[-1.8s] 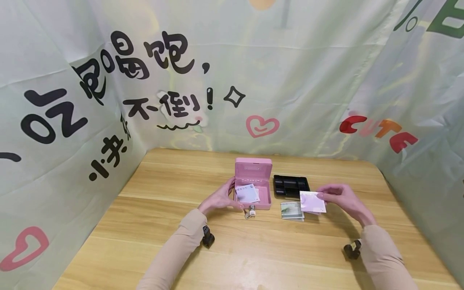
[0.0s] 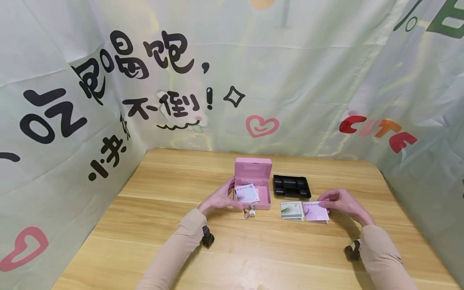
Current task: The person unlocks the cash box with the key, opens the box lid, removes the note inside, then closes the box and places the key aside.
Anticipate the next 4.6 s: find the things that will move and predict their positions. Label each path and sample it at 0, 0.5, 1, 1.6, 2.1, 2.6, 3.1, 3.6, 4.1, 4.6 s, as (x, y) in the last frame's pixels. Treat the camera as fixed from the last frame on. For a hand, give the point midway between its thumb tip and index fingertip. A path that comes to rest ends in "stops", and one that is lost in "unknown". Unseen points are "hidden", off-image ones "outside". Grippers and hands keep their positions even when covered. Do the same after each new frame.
right hand: (324, 205) (323, 205) (323, 205) (319, 191) (290, 193) (261, 192) (250, 190) stops

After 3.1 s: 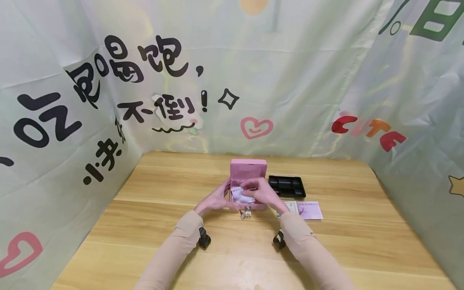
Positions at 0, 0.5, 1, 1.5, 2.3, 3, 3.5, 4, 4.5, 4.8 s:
folded pale blue banknote: (242, 195) (242, 195) (242, 195) (242, 195) (243, 195) (243, 194) (242, 194) (243, 192) (244, 188) (250, 185)
right hand: (246, 191) (246, 190) (247, 190) (246, 193) (246, 193) (246, 191) (248, 189) (249, 185) (252, 180) (260, 178)

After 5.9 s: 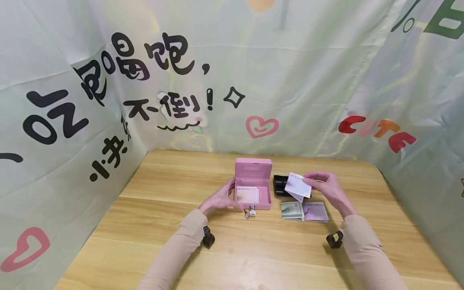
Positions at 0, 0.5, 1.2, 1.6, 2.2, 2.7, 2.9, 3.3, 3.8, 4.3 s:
folded pale blue banknote: (299, 186) (314, 187) (332, 196) (336, 202) (339, 207) (341, 210) stops
right hand: (308, 180) (322, 181) (337, 189) (342, 194) (344, 198) (345, 201) stops

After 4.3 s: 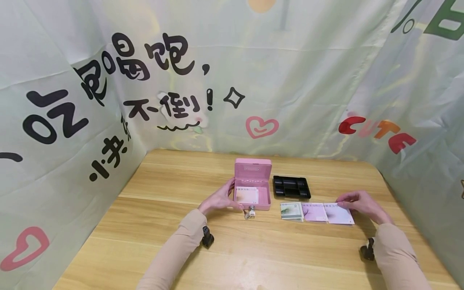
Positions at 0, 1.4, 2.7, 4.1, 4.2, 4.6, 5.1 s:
right hand: (343, 205) (301, 192) (253, 191) (251, 194) (251, 194) (252, 193) (255, 191)

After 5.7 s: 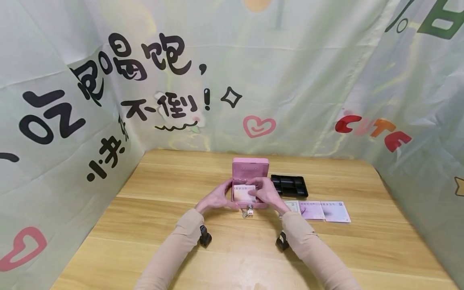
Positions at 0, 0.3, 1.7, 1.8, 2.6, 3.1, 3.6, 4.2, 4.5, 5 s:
folded pale orange banknote: (245, 193) (245, 191) (259, 182) (262, 182) (301, 185) (318, 185) (336, 191) (349, 195) (356, 199) (363, 206)
right hand: (253, 190) (253, 187) (270, 181) (273, 181) (313, 184) (331, 184) (349, 187) (359, 190) (365, 193) (373, 202)

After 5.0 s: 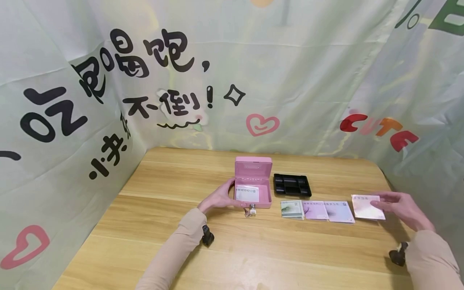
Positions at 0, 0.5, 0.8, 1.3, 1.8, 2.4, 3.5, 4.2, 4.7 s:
right hand: (378, 202) (376, 207) (375, 207) (374, 206) (375, 203) (358, 192) (288, 190) (263, 188) (255, 187)

